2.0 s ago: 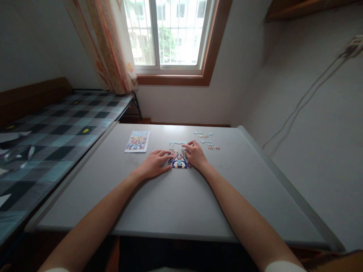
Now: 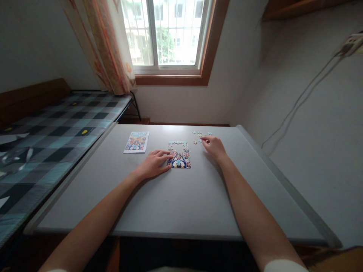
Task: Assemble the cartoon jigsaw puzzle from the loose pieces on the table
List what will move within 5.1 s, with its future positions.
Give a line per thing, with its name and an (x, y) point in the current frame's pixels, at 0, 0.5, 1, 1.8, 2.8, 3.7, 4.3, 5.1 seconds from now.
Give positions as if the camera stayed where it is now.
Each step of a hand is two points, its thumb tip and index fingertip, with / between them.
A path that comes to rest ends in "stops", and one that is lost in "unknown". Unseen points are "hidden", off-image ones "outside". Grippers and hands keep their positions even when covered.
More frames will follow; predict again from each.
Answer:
pinkish jigsaw piece: (209, 148) (209, 148) (209, 148) (209, 148) (209, 148) (207, 146) (195, 141) (179, 149)
right hand: (203, 141)/(199, 139) (217, 144)/(217, 143) (214, 148)/(209, 146) (211, 148)/(211, 147) (209, 149)/(210, 149) (208, 148)/(207, 145) (195, 141)/(195, 141) (180, 150)/(178, 149)

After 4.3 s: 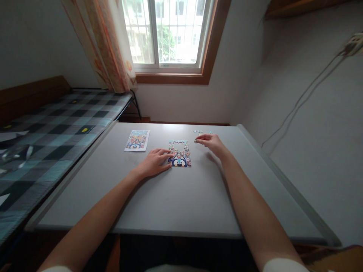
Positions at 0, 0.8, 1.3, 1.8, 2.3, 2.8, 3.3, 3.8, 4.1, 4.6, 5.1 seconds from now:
pinkish jigsaw piece: (196, 140) (180, 148) (179, 149) (179, 149) (178, 149) (178, 149) (178, 149) (179, 150) (178, 149) (184, 142) (180, 148)
right hand: (196, 140)/(196, 139) (180, 148)/(179, 148) (180, 149)/(178, 149) (179, 150)/(177, 149) (179, 150)/(177, 150) (179, 150)/(178, 149) (179, 150)/(178, 148) (180, 150)/(178, 150) (180, 150)/(177, 151) (184, 143)/(183, 143) (182, 148)/(179, 148)

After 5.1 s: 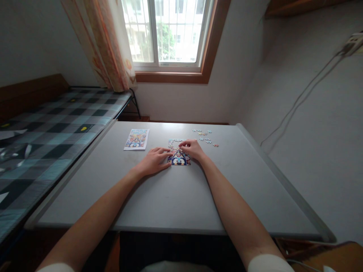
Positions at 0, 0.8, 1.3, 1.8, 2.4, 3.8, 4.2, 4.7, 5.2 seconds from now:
right hand: (181, 147)/(178, 147) (182, 146)/(179, 146) (179, 149)/(178, 149) (179, 149)/(177, 149) (190, 142)/(187, 143) (188, 143)/(186, 144) (188, 143)/(186, 144) (188, 143)/(186, 144) (194, 137)/(192, 134)

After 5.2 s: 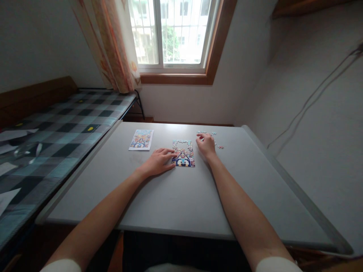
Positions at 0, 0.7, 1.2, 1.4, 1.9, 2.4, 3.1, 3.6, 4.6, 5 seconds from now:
orange patterned jigsaw piece: (209, 135) (209, 135) (210, 137) (210, 137) (211, 137) (201, 128) (187, 144) stops
right hand: (198, 138)/(196, 135) (210, 137)/(209, 136) (209, 137)/(210, 136) (209, 138)/(210, 137) (211, 138)/(211, 137) (202, 130)/(201, 129) (188, 146)/(187, 146) (188, 147)/(186, 145) (191, 145)/(187, 144) (191, 145)/(187, 144)

